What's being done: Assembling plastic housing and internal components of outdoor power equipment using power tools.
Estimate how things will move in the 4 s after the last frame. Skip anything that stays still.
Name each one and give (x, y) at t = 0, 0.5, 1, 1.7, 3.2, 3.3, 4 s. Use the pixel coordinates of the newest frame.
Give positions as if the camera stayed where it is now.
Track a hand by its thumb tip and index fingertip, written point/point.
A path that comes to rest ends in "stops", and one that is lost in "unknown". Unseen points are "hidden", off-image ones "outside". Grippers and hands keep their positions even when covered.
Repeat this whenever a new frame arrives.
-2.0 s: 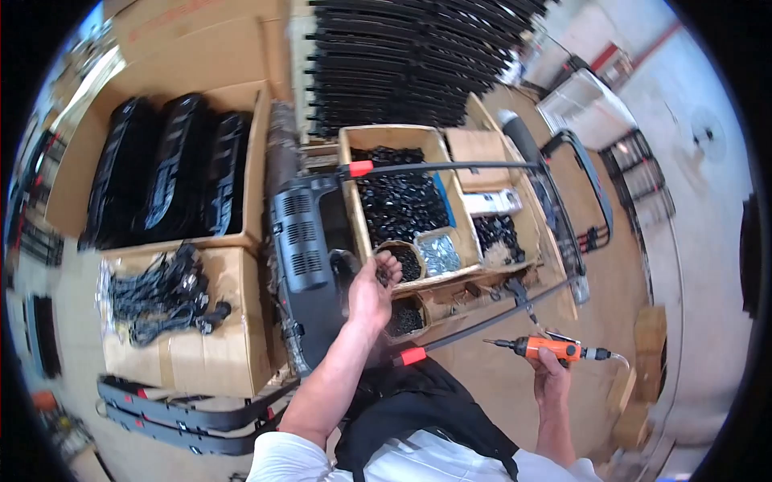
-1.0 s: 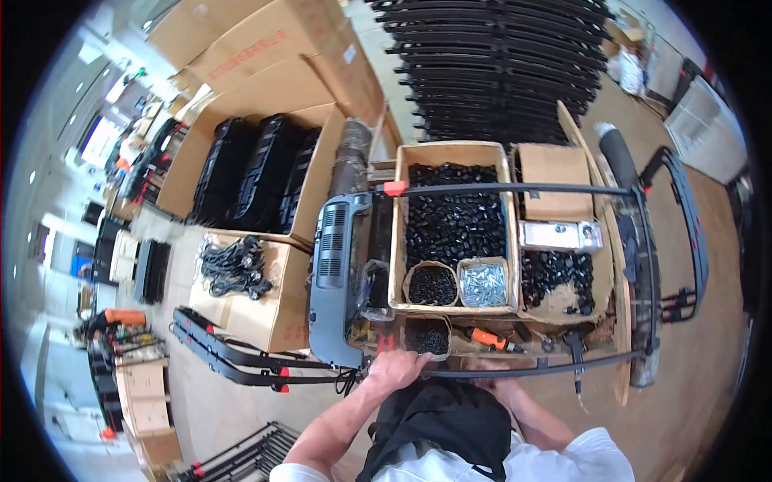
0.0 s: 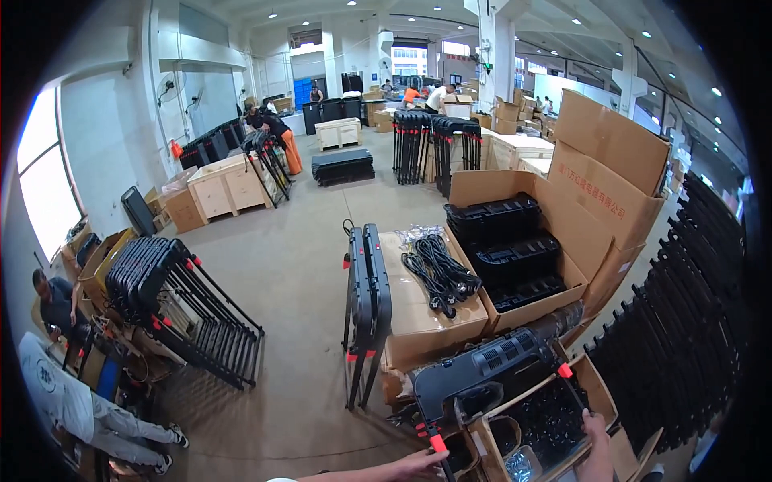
black tube frame with vented plastic housing: (482, 366) (446, 294) (303, 167) (342, 324) hidden hidden (333, 291)
left hand: (447, 454)/(441, 462) (400, 431)/(414, 441) (261, 276)/(287, 275) (317, 284)/(319, 279) (368, 413)/(374, 411) (378, 424)/(384, 422) (351, 452)/(347, 448)
right hand: (585, 410)/(585, 420) (629, 368)/(633, 368) (431, 363)/(465, 349) (336, 426)/(343, 425) outside outside unknown

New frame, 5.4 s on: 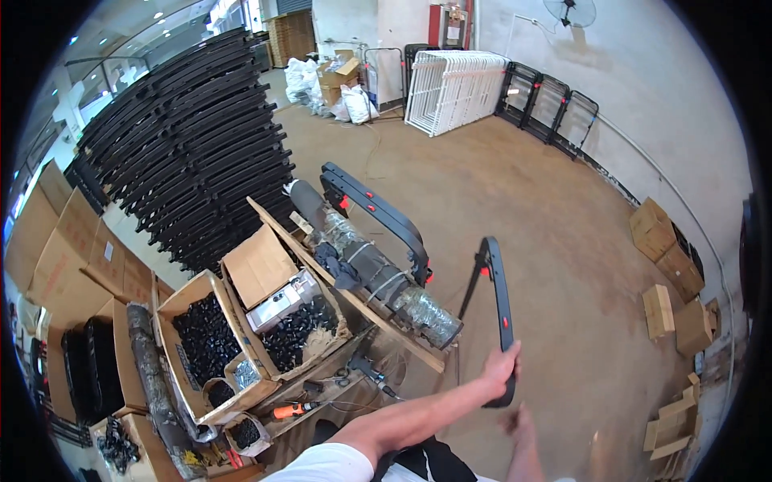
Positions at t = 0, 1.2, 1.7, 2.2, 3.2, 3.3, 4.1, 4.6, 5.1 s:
black tube frame with red clips: (502, 319) (179, 387) (180, 385) (256, 356) (285, 335) (285, 335) (291, 337) (285, 338) (271, 340)
black pneumatic drill: (365, 369) (365, 369) (365, 369) (365, 369) (435, 386) (448, 367) (426, 319) stops
left hand: (523, 343)/(520, 355) (182, 433)/(185, 432) (175, 447)/(173, 445) (172, 455)/(166, 453) (333, 322)/(339, 317) (381, 314)/(389, 310) (431, 304)/(435, 307) (428, 306)/(434, 309) (432, 295)/(438, 299)
right hand: (522, 401)/(506, 409) (454, 310)/(452, 319) (385, 361)/(385, 360) (374, 378)/(384, 365) (436, 402)/(448, 405) (445, 384)/(457, 390) (423, 333)/(435, 342) (423, 337)/(433, 338) (422, 333)/(432, 330)

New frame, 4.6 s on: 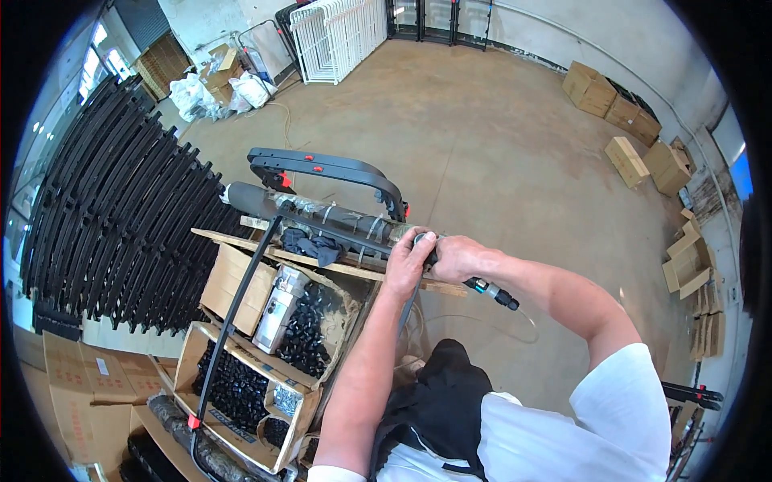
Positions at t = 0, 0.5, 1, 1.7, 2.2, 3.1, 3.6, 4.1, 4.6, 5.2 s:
black tube frame with red clips: (304, 343) (291, 353) (297, 346) (303, 333) (311, 333) (317, 366) stops
black pneumatic drill: (429, 249) (426, 254) (251, 204) (251, 186) (258, 186) (236, 353) (238, 458) (235, 454) (232, 450) (231, 448)
left hand: (430, 237)/(435, 238) (429, 224)/(436, 225) (249, 183)/(259, 185) (245, 173)/(253, 173) (249, 176)/(257, 176) (219, 338)/(246, 332) (231, 443)/(247, 443) (231, 437)/(245, 437) (228, 433)/(240, 437) (227, 430)/(236, 436)
right hand: (438, 270)/(447, 266) (436, 267)/(443, 259) (267, 216)/(278, 217) (265, 197)/(274, 200) (271, 205)/(280, 207) (268, 348)/(246, 327) (264, 454)/(239, 439) (261, 453)/(238, 434) (259, 448)/(230, 428) (255, 445)/(239, 436)

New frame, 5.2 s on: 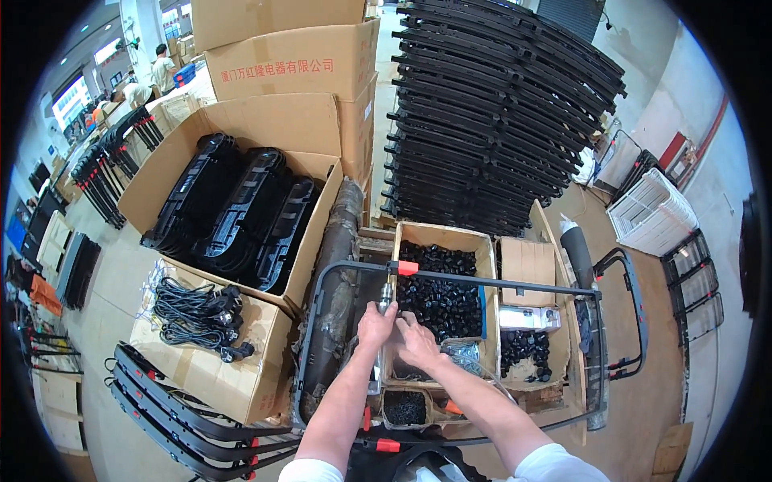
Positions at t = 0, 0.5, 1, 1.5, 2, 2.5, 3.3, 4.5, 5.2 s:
black pneumatic drill: (388, 321) (388, 323) (398, 329) (401, 330) (404, 325) (405, 322) (403, 319) (418, 432) (371, 477)
left hand: (396, 304)/(376, 310) (396, 311)/(370, 313) (405, 319)/(383, 319) (408, 316)/(386, 317) (411, 314)/(388, 314) (411, 311)/(389, 309) (411, 310)/(388, 308) (427, 426)/(414, 421) (374, 468)/(371, 470)
right hand: (398, 344)/(400, 323) (398, 348)/(398, 328) (405, 356)/(413, 328) (409, 353)/(416, 326) (413, 352)/(420, 320) (412, 349)/(420, 316) (411, 346)/(414, 324) (423, 460)/(432, 434) outside/(383, 476)

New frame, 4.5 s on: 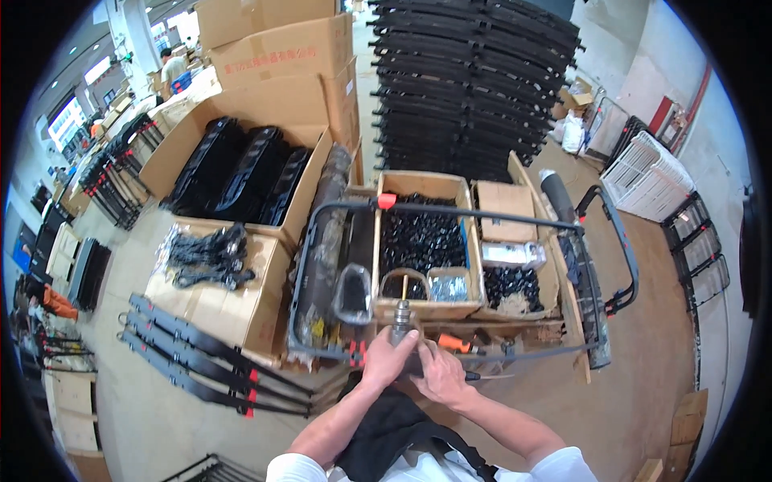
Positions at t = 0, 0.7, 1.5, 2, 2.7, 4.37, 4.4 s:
black pneumatic drill: (407, 343) (367, 415) (362, 406) (364, 405) (370, 413) (379, 406) (378, 406)
left hand: (413, 334)/(403, 336) (370, 397)/(368, 404) (370, 388)/(363, 392) (371, 386)/(362, 387) (377, 395)/(372, 400) (389, 390)/(377, 390) (389, 391)/(376, 391)
right hand: (415, 376)/(419, 342) (377, 432)/(379, 407) (372, 426)/(380, 398) (372, 422)/(376, 407) (379, 434)/(384, 412) (391, 427)/(393, 411) (391, 428)/(393, 412)

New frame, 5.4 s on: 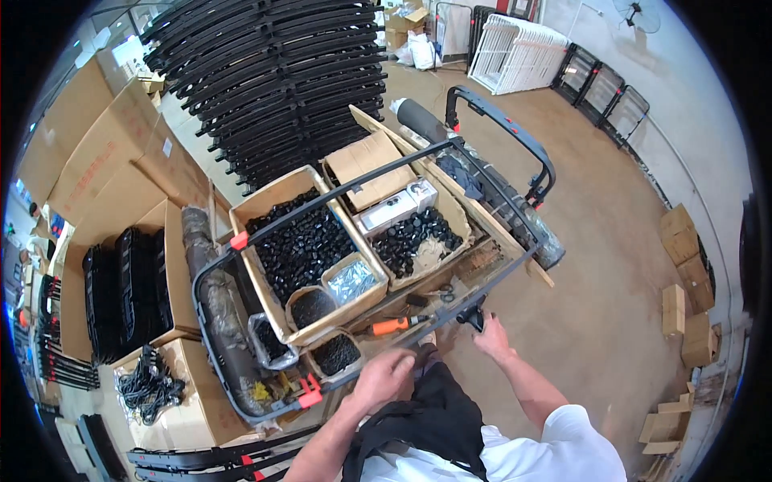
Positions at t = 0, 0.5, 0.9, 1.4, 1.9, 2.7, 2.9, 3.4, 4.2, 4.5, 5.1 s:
black pneumatic drill: (473, 317) (471, 278) (479, 281) stops
small black plastic wheel: hidden hidden (406, 281) (406, 255) (432, 139) (442, 142) stops
small black plastic wheel: hidden hidden hidden (408, 277) (457, 244) (544, 241) (548, 244) (543, 252) stops
left hand: (412, 360)/(411, 355) (402, 284)/(393, 280) (409, 291)/(400, 285) (410, 259)/(403, 254) (437, 140)/(432, 138) (446, 145)/(448, 138) (440, 144)/(443, 137) (446, 140)/(447, 137) stops
right hand: (476, 332)/(484, 309) (479, 299)/(479, 281) (490, 285)/(495, 288) (412, 282)/(412, 284) (456, 252)/(450, 246) (542, 248)/(543, 239) (549, 252)/(549, 241) (543, 260)/(543, 249) (541, 253)/(550, 249) (544, 253)/(558, 254) (551, 257)/(551, 257)

